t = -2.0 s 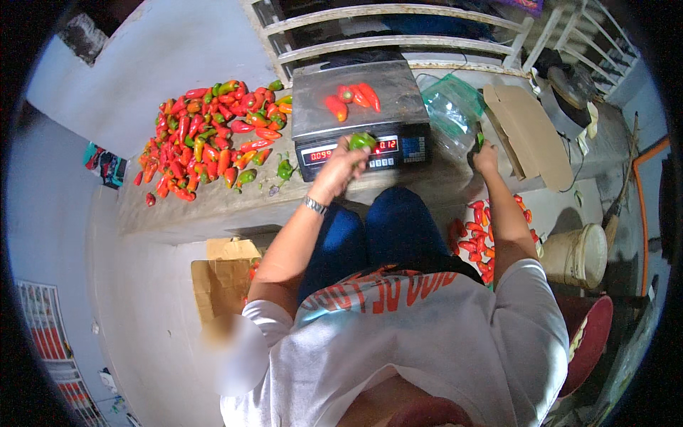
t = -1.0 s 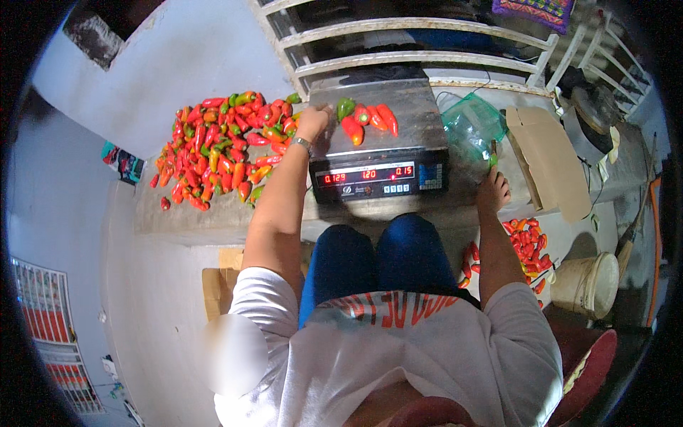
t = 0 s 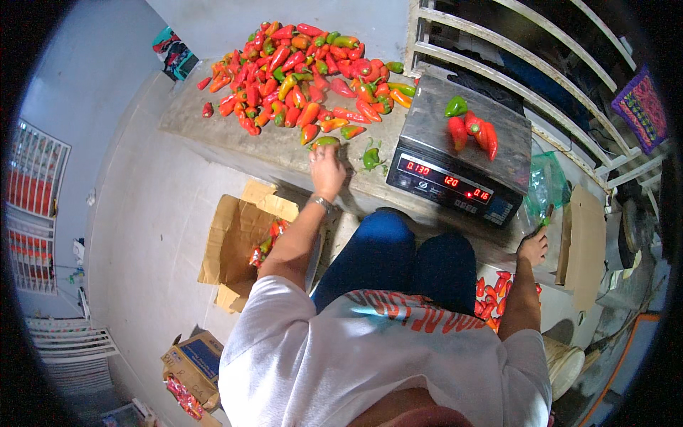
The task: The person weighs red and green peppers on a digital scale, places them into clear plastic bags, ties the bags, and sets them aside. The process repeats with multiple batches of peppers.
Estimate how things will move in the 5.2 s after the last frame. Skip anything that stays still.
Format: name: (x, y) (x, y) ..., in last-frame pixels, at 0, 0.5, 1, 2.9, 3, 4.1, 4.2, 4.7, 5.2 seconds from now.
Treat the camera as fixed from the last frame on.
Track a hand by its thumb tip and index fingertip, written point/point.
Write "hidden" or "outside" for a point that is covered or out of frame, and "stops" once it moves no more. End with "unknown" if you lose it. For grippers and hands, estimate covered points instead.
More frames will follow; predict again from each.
small olive-green pepper: (327, 142) (434, 112) (473, 110) hidden hidden hidden hidden hidden hidden
long yellow-green pepper: (402, 90) (402, 90) (402, 90) (402, 90) (402, 90) (387, 80) (383, 74) (466, 95) (457, 104)
left hand: (338, 161)/(338, 148) (421, 122)/(423, 103) (446, 115)/(456, 96) (299, 122)/(288, 120) (304, 120)/(291, 117) (392, 88)/(388, 77) (387, 81)/(384, 68) (454, 95)/(445, 81) (444, 109)/(439, 99)

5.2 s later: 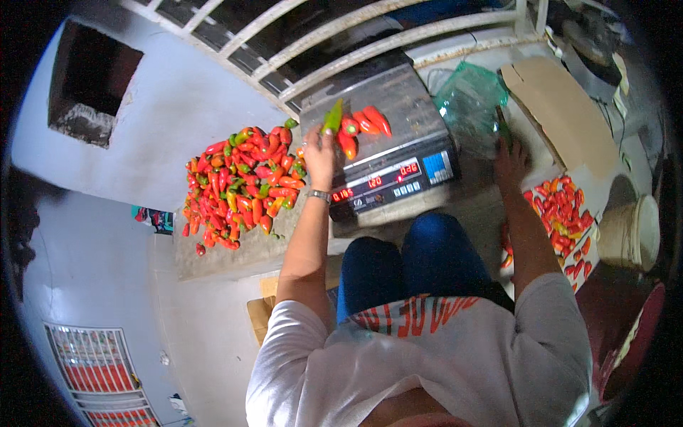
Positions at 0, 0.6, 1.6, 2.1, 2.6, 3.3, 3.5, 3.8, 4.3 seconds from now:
long yellow-green pepper: (333, 117) (331, 119) (324, 114) (333, 116) (548, 161) (548, 181) (548, 186) (548, 192) (548, 192)
brownish green pepper: (290, 124) (290, 124) (290, 124) (290, 124) (290, 124) (289, 124) (289, 124) (284, 123) (332, 123)
left hand: (326, 132)/(320, 127) (321, 135)/(313, 130) (327, 133)/(317, 128) (328, 139)/(317, 137) (471, 169)/(431, 89) (301, 124)/(294, 122) (287, 125)/(283, 123) (274, 134)/(272, 126) (330, 134)/(320, 131)
right hand: (500, 150)/(503, 135) (500, 151)/(503, 135) (499, 151)/(503, 135) (501, 150)/(505, 135) (503, 153)/(506, 138) (520, 166)/(520, 143) (517, 164)/(518, 143) (511, 159)/(512, 137) (503, 156)/(505, 138)

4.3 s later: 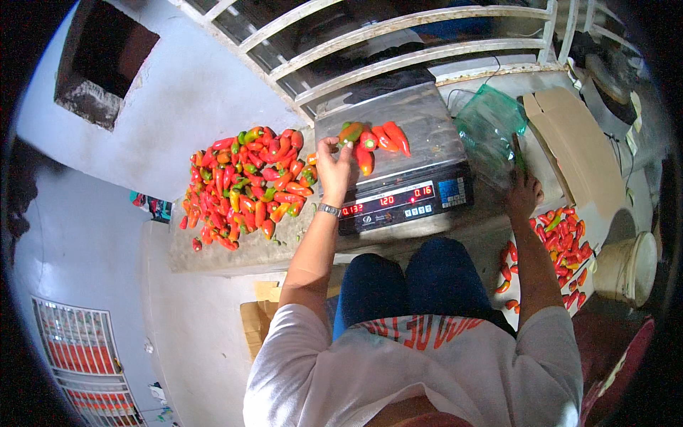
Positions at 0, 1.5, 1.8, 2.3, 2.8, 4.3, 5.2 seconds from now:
brownish green pepper: (351, 132) (352, 132) (354, 131) (267, 169) (261, 165) hidden hidden
plump red pepper: hidden hidden hidden hidden hidden (343, 183) (426, 232)
green-handled knife: (520, 159) (520, 159) (520, 159) (520, 159) (520, 159) (520, 159) (459, 236)
left hand: (348, 144)/(338, 139) (337, 143)/(325, 131) (353, 140)/(343, 129) (271, 172)/(260, 171) (245, 187)/(234, 179) (314, 161)/(346, 165) (442, 244)/(438, 232)
right hand: (515, 185)/(519, 167) (514, 181)/(520, 163) (520, 182)/(525, 166) (525, 184)/(529, 165) (533, 185)/(535, 168) (517, 181)/(523, 165) (458, 245)/(465, 234)

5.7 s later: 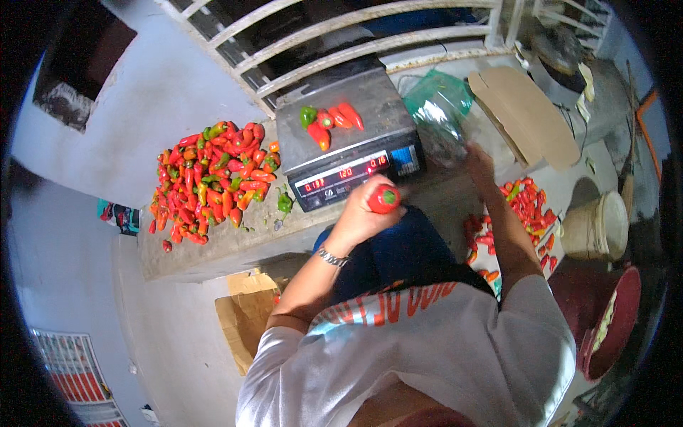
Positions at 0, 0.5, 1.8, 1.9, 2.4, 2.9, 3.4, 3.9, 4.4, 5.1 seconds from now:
plump red pepper: (383, 199) (306, 112) (287, 113) (257, 136) (233, 142) (233, 142) hidden hidden hidden hidden
long yellow pepper: (203, 192) (203, 192) (203, 192) (203, 192) (204, 190) (206, 187) (232, 205) (291, 212) (285, 227) (290, 237)
left hand: (398, 202)/(388, 187) (309, 112)/(300, 113) (282, 124)/(281, 129) (260, 140)/(259, 144) (210, 188)/(201, 187) (198, 185)/(204, 180) (230, 204)/(227, 187) (282, 214)/(288, 195) (278, 239)/(277, 224) (273, 244)/(279, 238)
right hand: (466, 148)/(463, 151) (479, 150)/(484, 143) (489, 149)/(493, 140) (490, 150)/(494, 140) (498, 153)/(501, 142) (500, 152)/(504, 140) (426, 139)/(425, 113) (301, 207)/(287, 183) (300, 226)/(288, 201) (298, 208)/(304, 228)

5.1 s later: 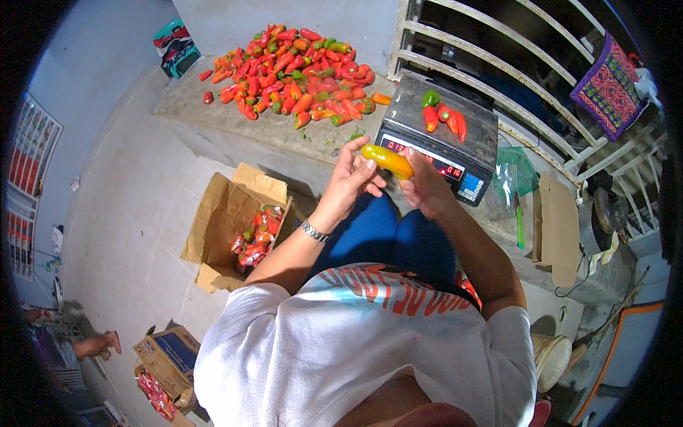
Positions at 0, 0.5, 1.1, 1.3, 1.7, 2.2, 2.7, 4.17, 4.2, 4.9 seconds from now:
long yellow pepper: (387, 161) (383, 167) (382, 166) (399, 178) hidden hidden hidden hidden hidden hidden
tapered orange-red pepper: (303, 104) (303, 104) (303, 104) (303, 104) (303, 104) (293, 93) (307, 128) (398, 176) (398, 175) (395, 195)
left hand: (368, 155)/(371, 156) (359, 154)/(360, 165) (362, 157)/(365, 162) (385, 176)/(386, 176) (343, 158)/(343, 153) (306, 112)/(300, 105) (305, 135)/(308, 130) (371, 175)/(378, 169) (371, 177)/(378, 171) (397, 204)/(399, 184)
right hand: (413, 148)/(395, 166) (397, 159)/(384, 170) (394, 163)/(384, 163) (415, 176)/(408, 177) (493, 268)/(493, 270) (479, 294)/(483, 294) (464, 262)/(470, 257) (409, 186)/(408, 166) (408, 186)/(407, 166) (393, 203)/(393, 183)

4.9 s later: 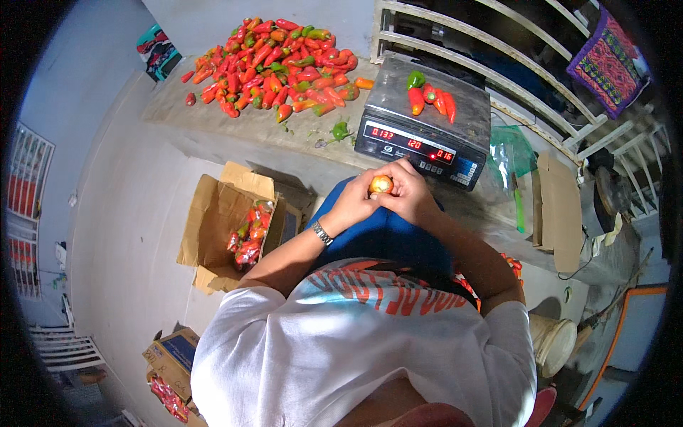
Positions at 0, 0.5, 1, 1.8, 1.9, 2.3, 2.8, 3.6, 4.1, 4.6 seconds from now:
tapered orange-red pepper: (381, 186) (382, 189) (423, 75) (419, 81) stops
yellow-orange pepper with green stem: hidden hidden hidden hidden hidden hidden hidden (276, 69) (311, 73) (369, 111)
left hand: (384, 194)/(385, 173) (387, 202)/(386, 198) (390, 199)/(384, 202) (387, 197)/(380, 200) (385, 196)/(380, 198) (386, 197)/(381, 198) (319, 135)/(320, 137) (281, 72)/(271, 71) (296, 71)/(307, 61) (359, 121)/(348, 102)
right hand: (379, 194)/(378, 173) (388, 195)/(384, 171) (423, 82)/(430, 70) (410, 208)/(412, 203) (411, 206)/(412, 201) (412, 205)/(413, 201) (414, 208)/(415, 205) (412, 207)/(414, 203) (414, 202)/(415, 199) (414, 202)/(414, 193)

